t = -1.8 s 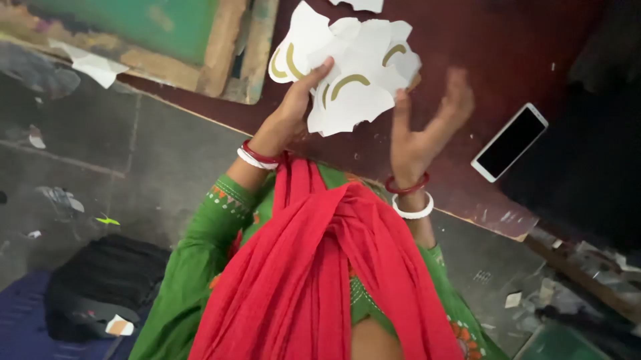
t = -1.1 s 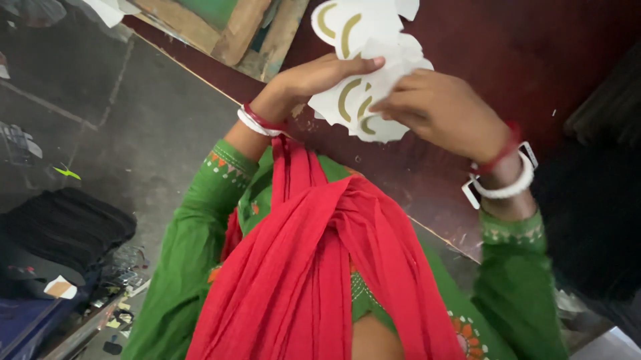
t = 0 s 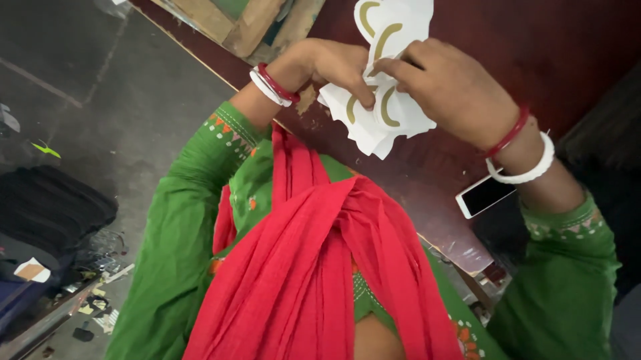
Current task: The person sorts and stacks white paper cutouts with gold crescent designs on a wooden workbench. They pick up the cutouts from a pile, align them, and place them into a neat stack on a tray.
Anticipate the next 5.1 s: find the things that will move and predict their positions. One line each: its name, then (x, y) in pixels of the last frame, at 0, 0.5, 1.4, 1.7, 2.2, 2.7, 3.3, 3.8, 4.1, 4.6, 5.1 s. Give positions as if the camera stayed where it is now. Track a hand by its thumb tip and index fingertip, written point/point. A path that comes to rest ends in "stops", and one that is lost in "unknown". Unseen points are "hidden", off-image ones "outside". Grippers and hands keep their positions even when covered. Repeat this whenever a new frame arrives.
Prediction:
bunch of white cutouts with gold crescents: (381, 85) (372, 81) (351, 86) (351, 63) (347, 47) (340, 52) (395, 78) (418, 89) (412, 106) (398, 115) (398, 113)
single white cutout: (407, 128) (421, 108) (421, 108) (421, 108) (422, 97) (427, 8) hidden hidden hidden hidden hidden
single white cutout: (401, 105) (439, 90) outside hidden hidden hidden hidden hidden hidden hidden hidden
left hand: (369, 107)/(378, 99) (358, 112)/(359, 104) (348, 119)/(353, 110) (345, 91)/(349, 78) (344, 60)/(346, 37) (320, 28)/(347, 27) (366, 10)/(390, 41) (385, 99)/(402, 70) (389, 101)/(398, 78) (383, 112)/(393, 91) (386, 109)/(395, 92)
right hand: (399, 92)/(381, 68) (471, 94)/(467, 69) (403, 19)/outside (431, 43)/outside (414, 112)/(431, 94) (461, 31)/(488, 20) (408, 79)/(425, 49) (434, 95)/(469, 76) (433, 139)/(451, 114) (455, 114)/(470, 100) (436, 118)/(448, 111)

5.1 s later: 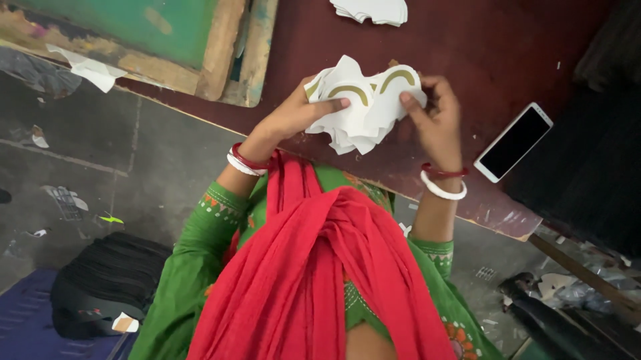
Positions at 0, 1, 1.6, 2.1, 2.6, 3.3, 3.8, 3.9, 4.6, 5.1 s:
bunch of white cutouts with gold crescents: (363, 102) (344, 83) (348, 69) (351, 76) (350, 67) (351, 76) stops
left hand: (347, 102)/(354, 81) (328, 60)/(341, 62) (313, 69)/(336, 63) (303, 72)/(337, 61) (333, 74)/(333, 53) (334, 80)/(332, 58) (332, 73)/(335, 61) (333, 73)/(337, 63) (331, 73)/(334, 63) (332, 81)/(340, 72)
right hand: (404, 96)/(415, 84) (356, 93)/(369, 74) (355, 83)/(365, 77) (370, 121)/(377, 105) (362, 66)/(368, 45) (381, 83)/(383, 71) (382, 75)/(386, 67) (384, 71)/(393, 62) (384, 122)/(375, 112) (373, 82)/(382, 61)

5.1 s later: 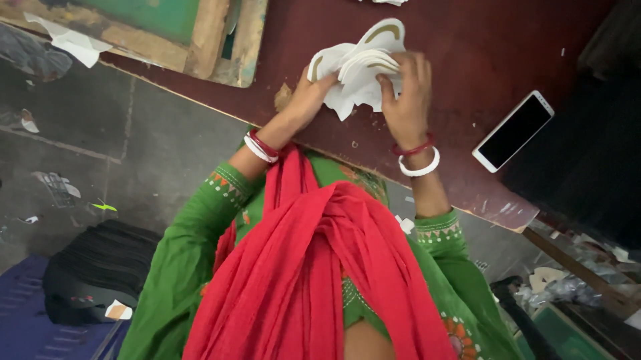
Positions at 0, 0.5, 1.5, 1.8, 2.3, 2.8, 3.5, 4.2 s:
bunch of white cutouts with gold crescents: (359, 70) (368, 73) (374, 67) (362, 82) (352, 62) (365, 65) (382, 68) (375, 71)
left hand: (337, 74)/(344, 65) (347, 72)/(351, 61) (337, 54)/(345, 51) (338, 55)/(342, 46) (330, 56)/(335, 44) (346, 69)/(338, 40) (341, 60)/(339, 43) (341, 62)/(335, 36)
right hand: (380, 76)/(391, 55) (401, 79)/(397, 63) (405, 61)/(406, 38) (402, 126)/(374, 111) (369, 66)/(381, 54) (396, 60)/(391, 35) (428, 64)/(435, 36) (423, 82)/(435, 47)

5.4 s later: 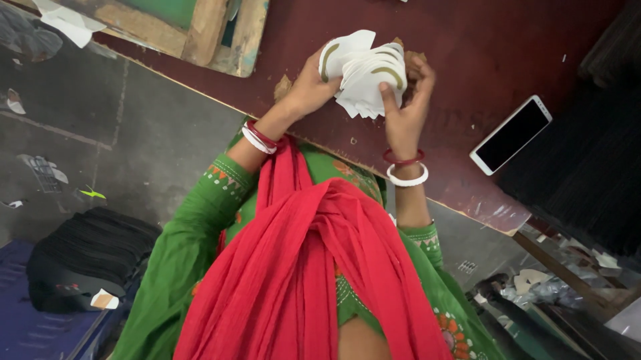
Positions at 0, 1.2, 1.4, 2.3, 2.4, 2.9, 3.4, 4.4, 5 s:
bunch of white cutouts with gold crescents: (365, 74) (362, 72) (373, 71) (401, 6) outside outside (379, 41) (381, 27) (384, 16)
small stack of white cutouts: (395, 2) (395, 2) (395, 2) (387, 17) (387, 18) (383, 24) hidden hidden hidden
left hand: (346, 78)/(351, 44) (335, 53)/(352, 43) (317, 20)/(343, 19) outside outside (377, 14)/outside (375, 68)/outside (381, 50)/outside (371, 40)/outside
right hand: (382, 82)/(413, 58) (377, 84)/(388, 59) (397, 103)/(409, 87) outside outside (392, 10)/outside (373, 63)/(403, 8) (378, 36)/(394, 8) (387, 28)/outside

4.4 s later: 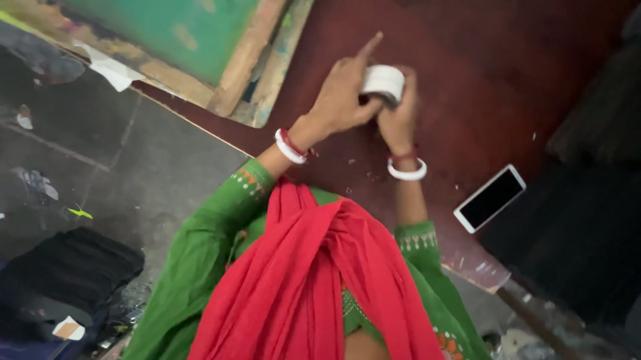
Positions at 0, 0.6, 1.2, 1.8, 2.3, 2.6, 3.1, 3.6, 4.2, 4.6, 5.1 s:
bunch of white cutouts with gold crescents: (382, 84) (384, 76) (371, 82) outside (192, 22) stops
left hand: (380, 102)/(376, 34) (372, 93)/(366, 54) (359, 95)/(362, 52) (122, 28)/outside (149, 23)/outside (155, 42)/outside (153, 35)/outside (159, 33)/outside (171, 44)/outside (186, 48)/outside (166, 41)/outside
right hand: (378, 92)/(393, 71) (386, 85)/(403, 61) (371, 102)/(381, 75) outside (201, 35)/outside (210, 71)/(238, 48) (251, 58)/(294, 38) (274, 28)/(318, 30) outside outside (201, 71)/(245, 1)

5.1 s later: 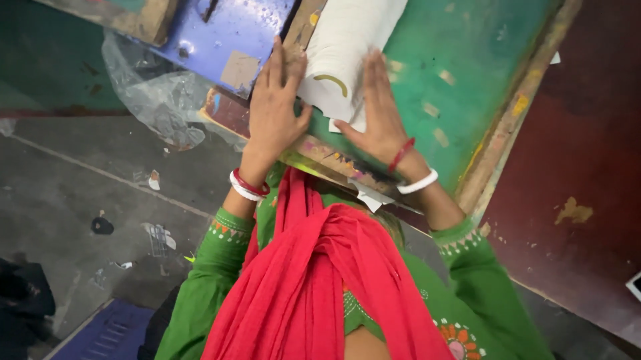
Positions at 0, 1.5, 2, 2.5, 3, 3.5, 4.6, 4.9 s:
bunch of white cutouts with gold crescents: (329, 89) (312, 89) (349, 87) (490, 116) (522, 84) (508, 78) (496, 143) (496, 143)
green wood-framed screen tray: (421, 85) (397, 96) (469, 88) (602, 125) (621, 91) (584, 79) (566, 120) (566, 120)
left hand: (303, 104)/(302, 53) (275, 94)/(247, 58) (287, 91)/(271, 66) (421, 120)/(402, 89) (457, 85)/(439, 66) (446, 82)/(424, 59) (358, 194)/(354, 181) (264, 166)/(246, 148)
right hand: (332, 121)/(371, 56) (455, 164)/(489, 152) (496, 168)/(515, 161) (626, 208)/outside outside (600, 207)/(640, 199) (405, 185)/(421, 164) (391, 184)/(409, 165)

